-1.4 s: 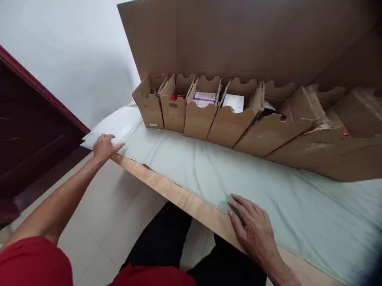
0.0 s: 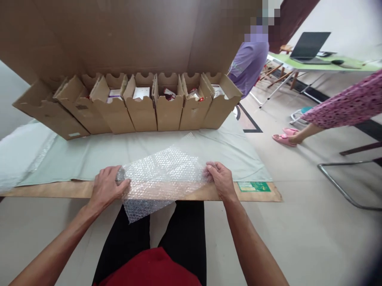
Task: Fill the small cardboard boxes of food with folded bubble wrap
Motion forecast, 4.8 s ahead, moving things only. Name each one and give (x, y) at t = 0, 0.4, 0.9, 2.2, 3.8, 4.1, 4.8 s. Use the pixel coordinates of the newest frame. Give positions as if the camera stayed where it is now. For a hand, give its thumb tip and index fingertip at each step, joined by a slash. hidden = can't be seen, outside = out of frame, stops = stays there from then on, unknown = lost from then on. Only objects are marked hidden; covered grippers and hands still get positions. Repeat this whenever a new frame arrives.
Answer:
bubble wrap sheet: (162, 178) (166, 177) (169, 170) (161, 168) stops
left hand: (126, 177)/(121, 166) (126, 160)/(127, 151) (132, 160)/(125, 149) (126, 159)/(127, 152) unknown
right hand: (206, 164)/(206, 164) (214, 168)/(213, 168) (214, 158)/(211, 153) (201, 170)/(199, 163) (203, 171)/(201, 162) (202, 170)/(200, 162) (202, 174)/(199, 167)

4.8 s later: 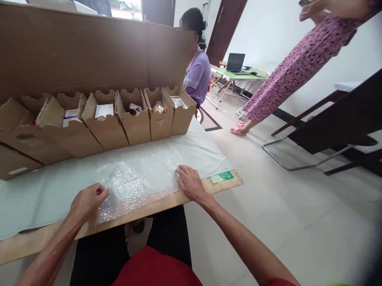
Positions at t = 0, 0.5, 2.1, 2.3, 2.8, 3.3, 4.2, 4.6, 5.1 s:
bubble wrap sheet: (138, 186) (138, 186) (135, 186) (139, 180) (129, 186) (134, 184) (131, 184) (137, 200) (127, 199)
left hand: (106, 188)/(102, 197) (83, 186)/(76, 178) (106, 203)/(102, 209) (107, 200)/(102, 205) (83, 203)/(81, 204) (87, 188)/(87, 190) (83, 182)/(81, 182) (111, 156)/(115, 158) (126, 158)/(129, 149)
right hand: (178, 178)/(174, 172) (191, 173)/(186, 169) (174, 201)/(170, 174) (169, 178)/(168, 180) (171, 170)/(173, 177) (170, 172)/(172, 174) (170, 177)/(172, 170) (154, 225)/(156, 203) (132, 245)/(125, 244)

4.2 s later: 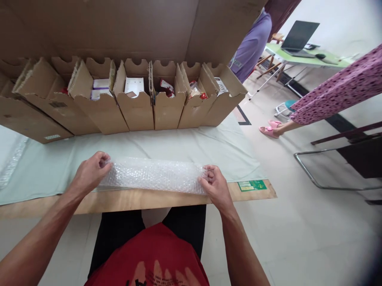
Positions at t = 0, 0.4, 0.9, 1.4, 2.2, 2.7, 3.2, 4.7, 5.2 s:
bubble wrap sheet: (155, 175) (159, 191) (151, 188) (150, 189) (149, 168) (151, 167) (150, 165) (149, 166) (147, 176)
left hand: (111, 163)/(108, 162) (137, 141)/(140, 143) (152, 147)/(156, 137) (147, 185)/(156, 171) (138, 188)/(141, 189) (138, 184)/(137, 172) (134, 195)/(146, 188) (139, 171)/(136, 163) (136, 183)/(136, 176)
right hand: (199, 177)/(201, 169) (176, 223)/(178, 200) (153, 235)/(146, 231) (149, 245)/(143, 235) (158, 204)/(154, 189) (149, 199)/(149, 187) (155, 193)/(152, 193) (154, 179)/(149, 170) (155, 180)/(151, 174)

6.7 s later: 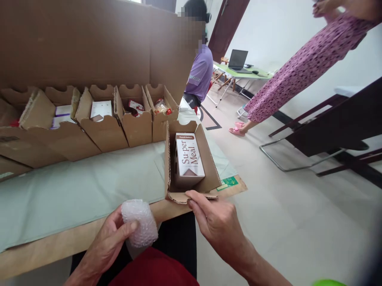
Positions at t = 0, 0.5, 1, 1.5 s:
bubble wrap sheet: (140, 222) (175, 243) (252, 200) (202, 181)
cardboard box with Super Meal carton: (189, 161) (192, 167) stops
left hand: (136, 219)/(141, 203) (174, 250)/(178, 245) (173, 216)/(181, 201) (181, 208)/(194, 206)
right hand: (195, 197)/(186, 195) (168, 282)/(163, 219) (262, 198)/(268, 185) (204, 177)/(204, 175)

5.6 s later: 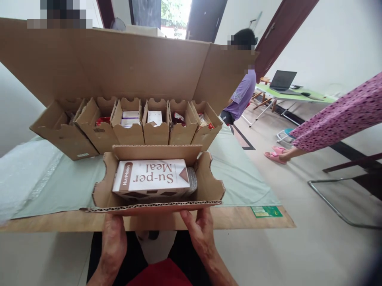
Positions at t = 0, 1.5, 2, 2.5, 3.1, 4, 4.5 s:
bubble wrap sheet: (192, 181) (211, 168) (218, 190) (270, 200) hidden hidden hidden
cardboard box with Super Meal carton: (156, 181) (183, 168) (188, 180) (235, 188) (239, 135) (224, 125) (224, 125)
cardboard box with red and clear snack packet: (206, 124) (206, 124) (206, 124) (206, 124) (206, 124) (206, 124) (215, 139)
right hand: (182, 207)/(191, 184) (203, 187)/(208, 172) (216, 218)/(232, 183) (244, 216)/(275, 201) (234, 144)/(265, 141) (231, 141)/(237, 132) (226, 144)/(221, 144)

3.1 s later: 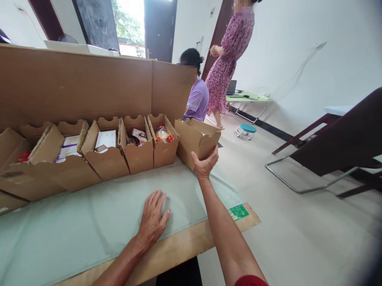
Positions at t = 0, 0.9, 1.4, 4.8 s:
cardboard box with Super Meal carton: (196, 141) (183, 133) stops
cardboard box with red and clear snack packet: (163, 141) (163, 141) (166, 154) (125, 181)
left hand: (165, 210)/(166, 196) (167, 212)/(170, 201) (156, 198)/(154, 186) outside
right hand: (192, 152)/(216, 144) (186, 151)/(190, 140) (179, 157)/(175, 157) (135, 244)/(134, 229)

